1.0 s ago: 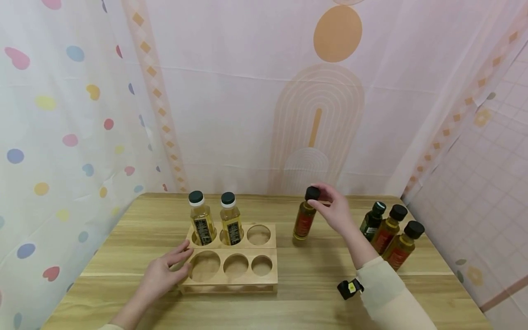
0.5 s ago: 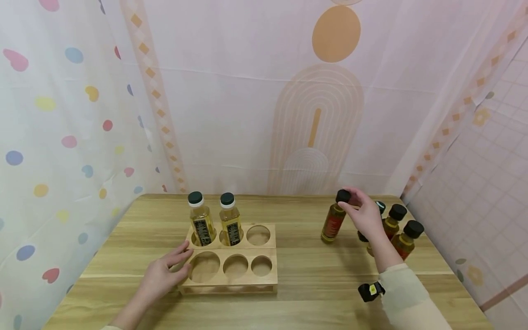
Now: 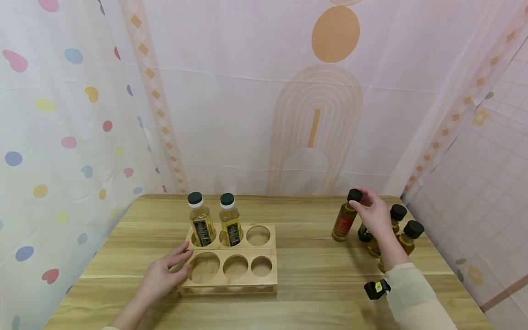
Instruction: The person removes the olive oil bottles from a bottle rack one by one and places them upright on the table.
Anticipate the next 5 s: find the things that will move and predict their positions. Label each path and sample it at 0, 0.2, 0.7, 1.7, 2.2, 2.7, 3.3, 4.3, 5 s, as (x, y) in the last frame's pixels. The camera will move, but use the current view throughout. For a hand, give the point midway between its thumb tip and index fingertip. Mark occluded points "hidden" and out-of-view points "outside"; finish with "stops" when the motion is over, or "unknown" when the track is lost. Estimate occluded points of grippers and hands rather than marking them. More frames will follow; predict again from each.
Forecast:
right hand: (340, 194) (342, 194) (342, 194) (345, 206) (323, 216) (290, 217) (256, 216) (220, 205) (213, 201)

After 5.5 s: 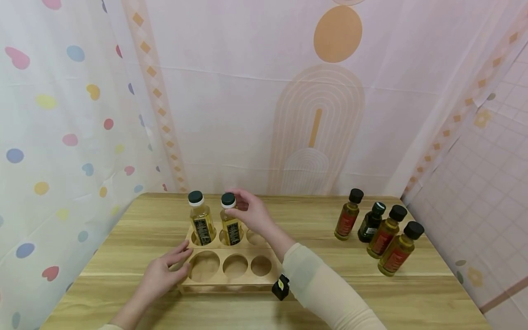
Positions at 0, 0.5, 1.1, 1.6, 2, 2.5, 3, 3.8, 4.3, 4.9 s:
clear olive oil bottle with dark label: (232, 222) (231, 220) (254, 216) (299, 221) (325, 228) (348, 233) (358, 235) stops
right hand: (214, 201) (215, 196) (241, 189) (289, 196) (317, 204) (342, 207) (353, 208) (356, 209) (355, 208) (341, 201)

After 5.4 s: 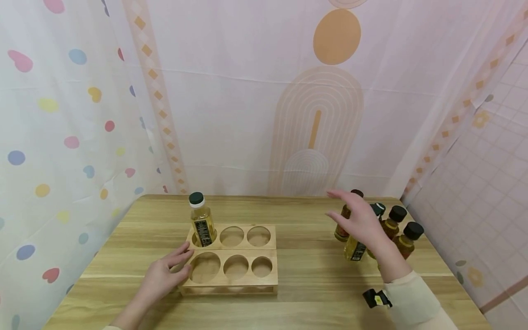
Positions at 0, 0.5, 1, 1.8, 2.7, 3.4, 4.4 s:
clear olive oil bottle with dark label: (202, 222) (202, 222) (202, 222) (202, 222) (202, 222) (202, 222) (215, 211)
right hand: (314, 202) (279, 208) (250, 215) (212, 215) (186, 199) (184, 201) (201, 188)

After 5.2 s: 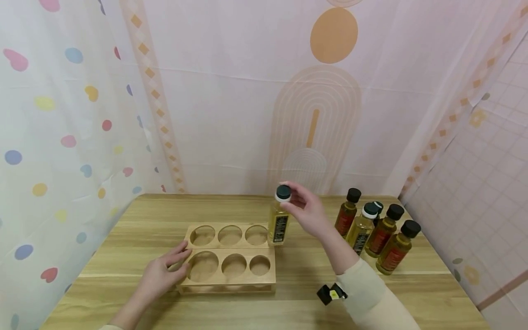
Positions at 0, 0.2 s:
clear olive oil bottle with dark label: (280, 217) (296, 223)
right hand: (269, 194) (285, 201)

